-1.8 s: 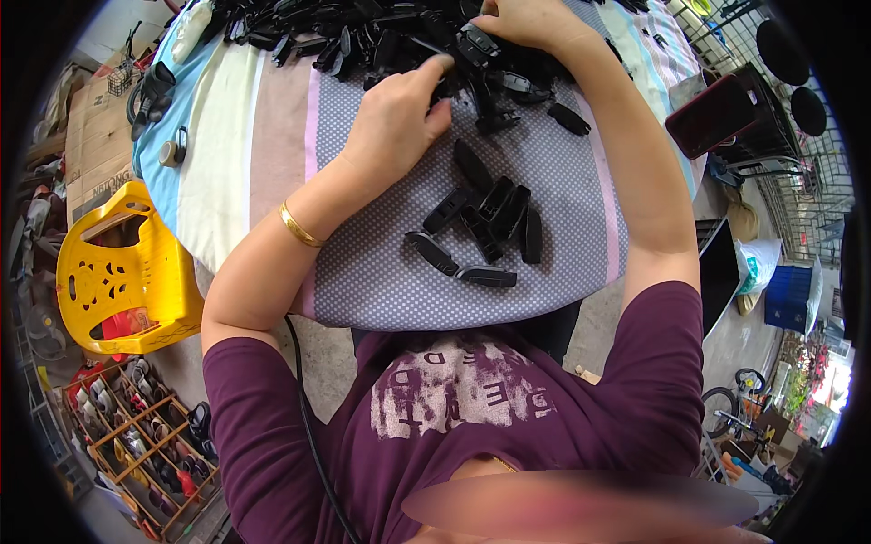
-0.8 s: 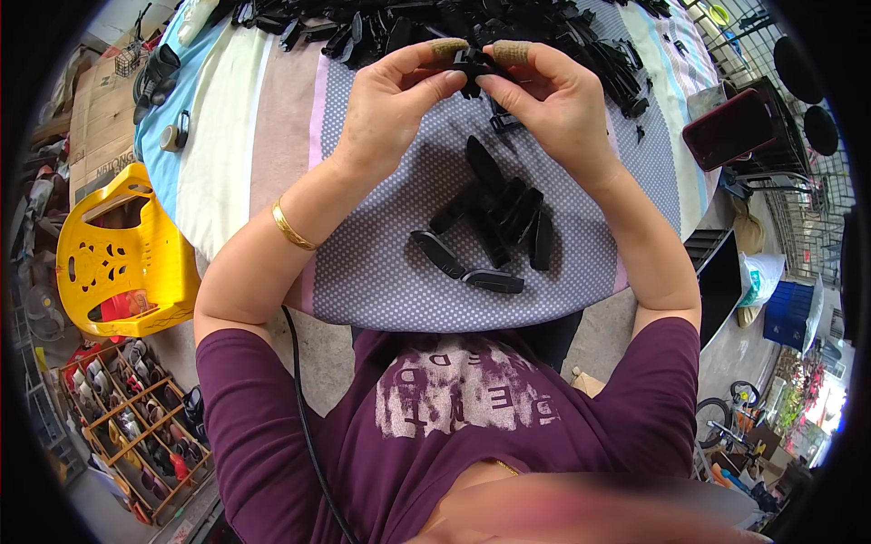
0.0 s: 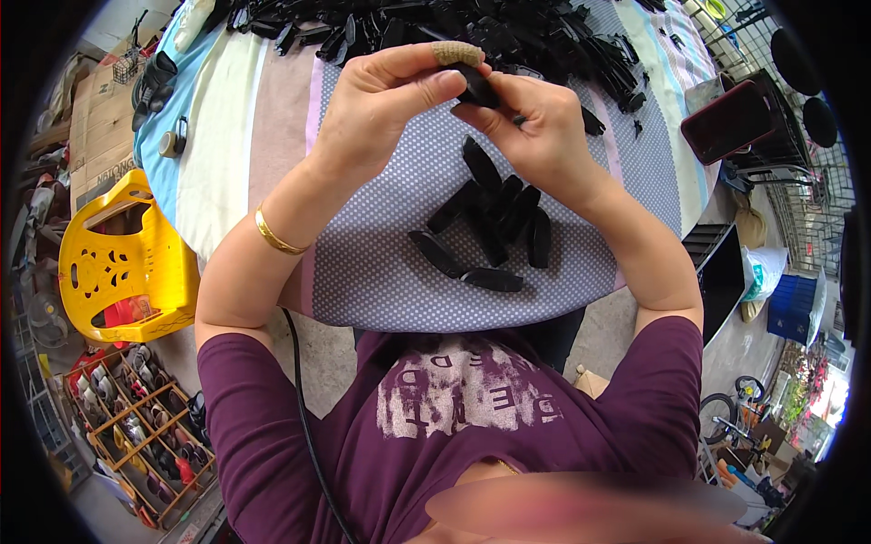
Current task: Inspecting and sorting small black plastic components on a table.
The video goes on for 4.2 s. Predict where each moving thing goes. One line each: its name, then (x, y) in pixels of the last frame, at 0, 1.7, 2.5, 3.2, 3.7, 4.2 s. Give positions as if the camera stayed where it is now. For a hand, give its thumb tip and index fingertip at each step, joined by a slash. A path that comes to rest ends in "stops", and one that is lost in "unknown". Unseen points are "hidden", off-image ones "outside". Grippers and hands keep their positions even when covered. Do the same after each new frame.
black plastic clip: (474, 86) hidden (427, 184) stops
black plastic clip: hidden (485, 106) (468, 87) (474, 80) (468, 83) (484, 96)
left hand: (453, 80)/(472, 52) (503, 121)/(520, 71) (474, 104)/(471, 81) (465, 93)/(462, 64) (460, 88)/(461, 57) (462, 95)/(478, 66)
right hand: (459, 113)/(462, 83) outside (487, 108)/(482, 80) (491, 100)/(485, 53) (471, 106)/(481, 72) (466, 124)/(468, 100)

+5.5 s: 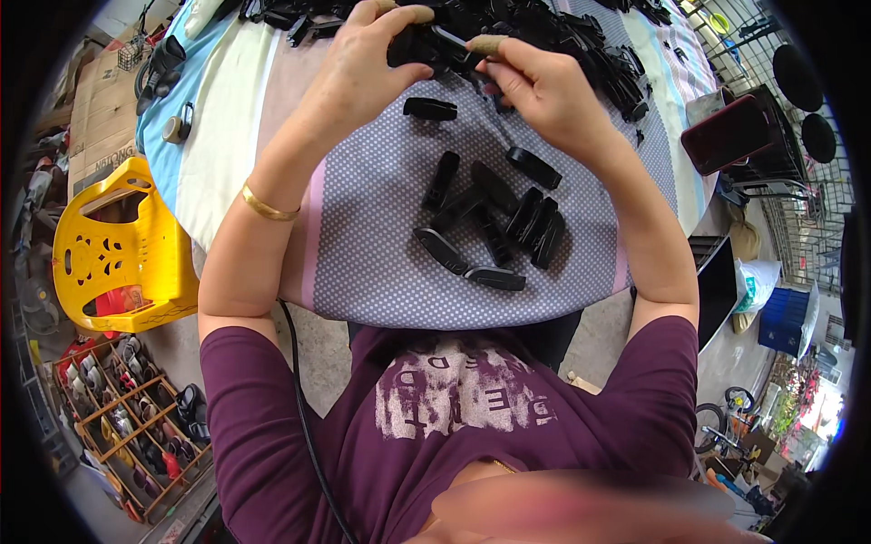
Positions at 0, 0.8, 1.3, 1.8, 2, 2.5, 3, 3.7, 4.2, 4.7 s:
black plastic clip: (411, 45) (471, 67) (471, 69) (475, 75) (469, 111) (492, 197) stops
black plastic clip: (430, 109) hidden hidden hidden hidden hidden (497, 82) (479, 77) (482, 80) (483, 94)
left hand: (421, 70)/(425, 32) (448, 64)/(459, 45) (455, 73)/(462, 53) (457, 67)/(474, 47) (469, 100)/(482, 83) (484, 132)/(506, 113) (476, 89)/(497, 72) (470, 80)/(474, 46) (457, 69)/(475, 41) (482, 98)/(497, 69)
right hand: (493, 66)/(475, 42) (492, 68)/(481, 53) (488, 67)/(483, 50) (462, 108)/(462, 91) (490, 112)/(473, 91) (495, 44)/(479, 23) (534, 61)/(516, 38) (498, 85)/(485, 69) (473, 108)/(476, 84) (474, 113)/(472, 91)

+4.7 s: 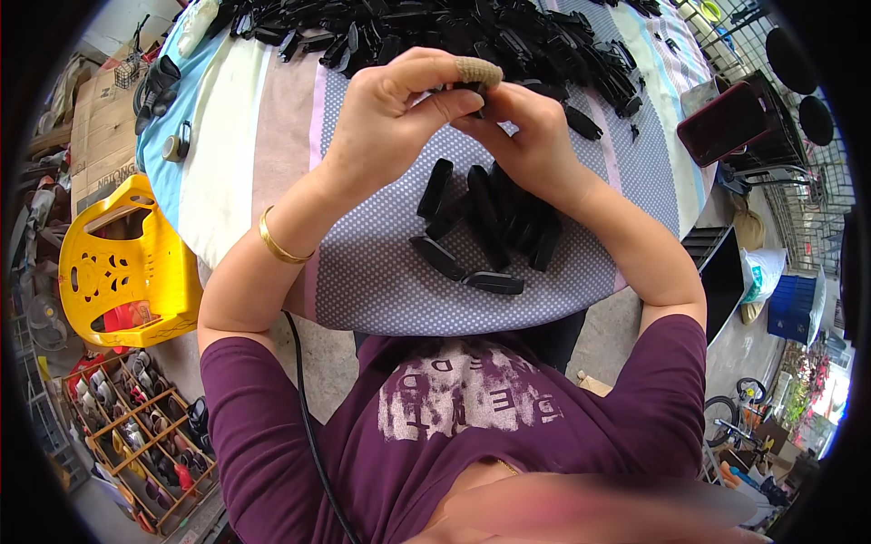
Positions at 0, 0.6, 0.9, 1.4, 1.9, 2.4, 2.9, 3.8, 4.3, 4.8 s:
black plastic clip: (471, 98) (449, 95) (426, 122) (476, 150) (477, 166) stops
black plastic clip: hidden hidden hidden hidden hidden hidden (444, 109) (447, 54) (463, 61) (462, 64)
left hand: (469, 102)/(483, 72) (489, 114)/(480, 82) (477, 123)/(462, 112) (502, 165)/(499, 138) (401, 32)/(392, 10) (448, 13)/outside (438, 45)/(442, 8) (447, 68)/(451, 39) (448, 70)/(446, 41) (442, 60)/(452, 35)
right hand: (464, 118)/(461, 95) (455, 151)/(457, 26) (409, 162)/(402, 58) (517, 126)/(507, 54) (510, 39)/(512, 11) (513, 60)/(501, 46) (475, 68)/(473, 48) (516, 36)/(495, 25) (486, 59)/(472, 59) (465, 79)/(469, 66)

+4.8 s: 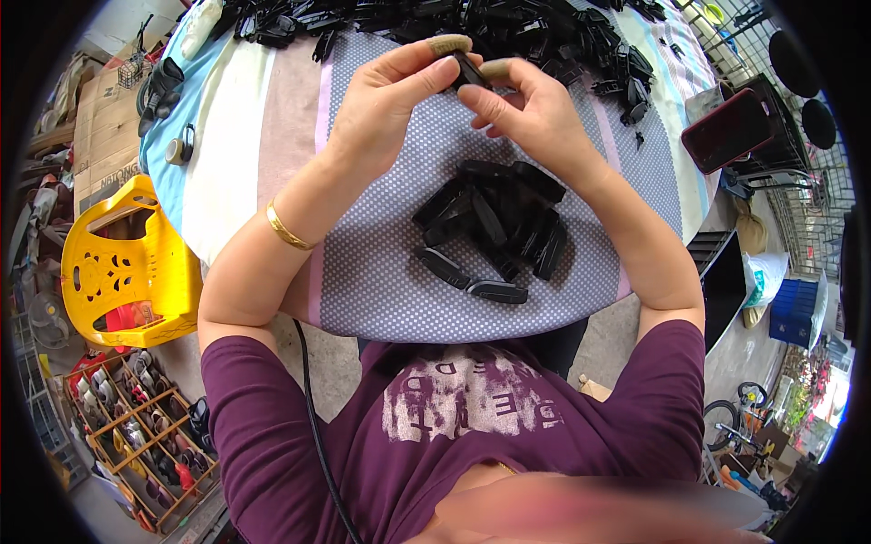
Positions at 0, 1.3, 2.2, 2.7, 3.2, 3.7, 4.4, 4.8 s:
black plastic clip: (470, 72) (493, 152) stops
black plastic clip: hidden (434, 68) (447, 67) (455, 63) (463, 68) (471, 74) (454, 147) (454, 147)
black plastic clip: hidden hidden hidden hidden hidden hidden (475, 86) (456, 90)
left hand: (450, 68)/(459, 42) (431, 80)/(432, 56) (444, 83)/(447, 49) (444, 70)/(441, 33) (449, 71)/(448, 36) (447, 65)/(471, 42) (461, 95)/(486, 75) (459, 99)/(467, 78)
right hand: (472, 87)/(476, 73) (472, 20)/(481, 7) (513, 30)/(505, 26) (479, 65)/(466, 65) (473, 70)/(467, 65) (459, 101)/(466, 87) (528, 81)/(526, 49) (560, 74)/(542, 53)

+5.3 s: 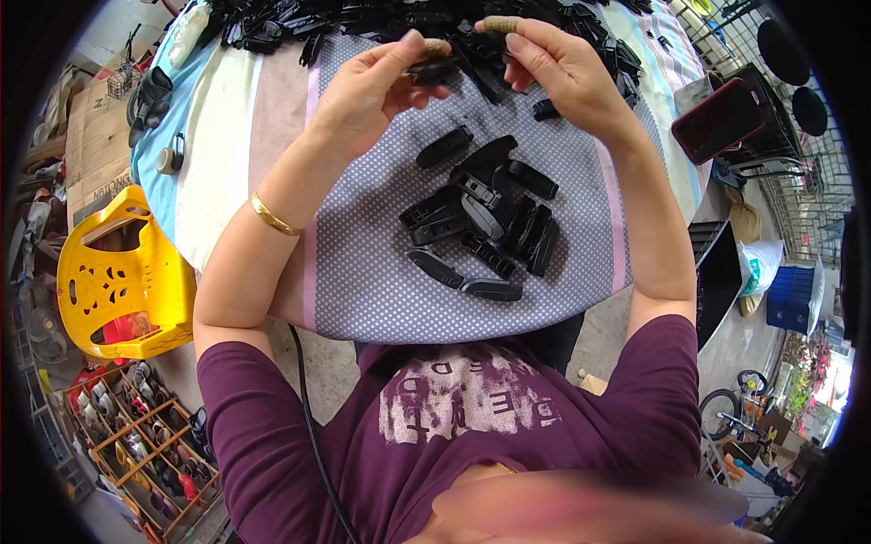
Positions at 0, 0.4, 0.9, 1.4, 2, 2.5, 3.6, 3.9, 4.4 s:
black plastic clip: (434, 73) (446, 56) (453, 65) (456, 79) (442, 59) (431, 93) (491, 168) stops
black plastic clip: hidden hidden hidden hidden hidden hidden (419, 56) (415, 81) (451, 52)
left hand: (423, 52)/(439, 46) (431, 62)/(445, 42) (436, 62)/(444, 41) (438, 70)/(449, 46) (455, 80)/(461, 43) (460, 94)/(461, 85) (436, 69)/(422, 44) (416, 29)/(432, 56) (438, 65)/(443, 37)
right hand: (500, 50)/(484, 34) (482, 52)/(460, 47) (463, 69)/(461, 59) (443, 101)/(446, 83) (439, 109)/(436, 46) (382, 127)/(380, 42) (488, 29)/(470, 19) (463, 65)/(444, 51) (471, 62)/(457, 40)

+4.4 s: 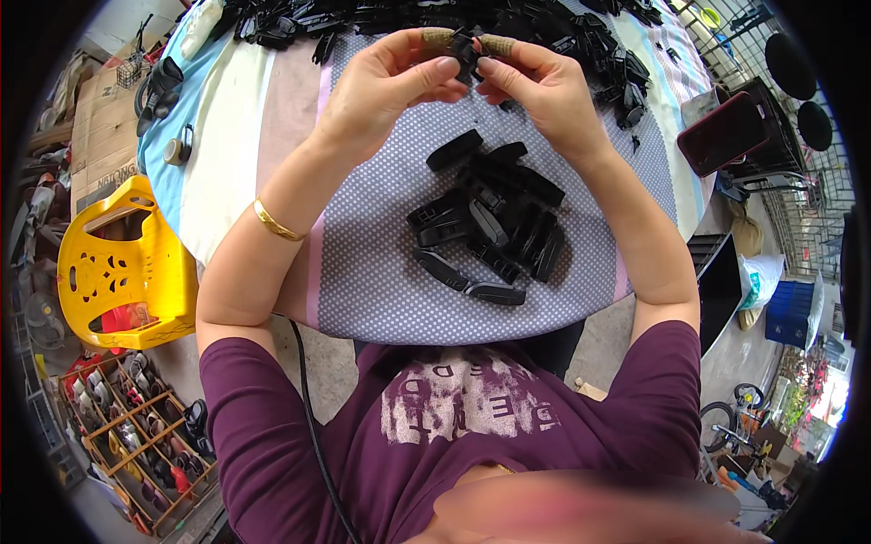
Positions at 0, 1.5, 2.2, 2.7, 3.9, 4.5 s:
black plastic clip: (464, 57) (451, 101) (462, 146) (462, 146) (462, 146) hidden
black plastic clip: hidden hidden (415, 58) (452, 58) (458, 67) (465, 105)
left hand: (451, 69)/(456, 42) (451, 80)/(461, 60) (427, 66)/(422, 46) (430, 54)/(423, 12) (449, 64)/(462, 43) (473, 108)/(471, 77)
right hand: (483, 68)/(469, 46) (486, 108)/(468, 81) (438, 9)/outside (466, 62)/(470, 34) (447, 96)/(453, 73) (453, 3)/(461, 1)

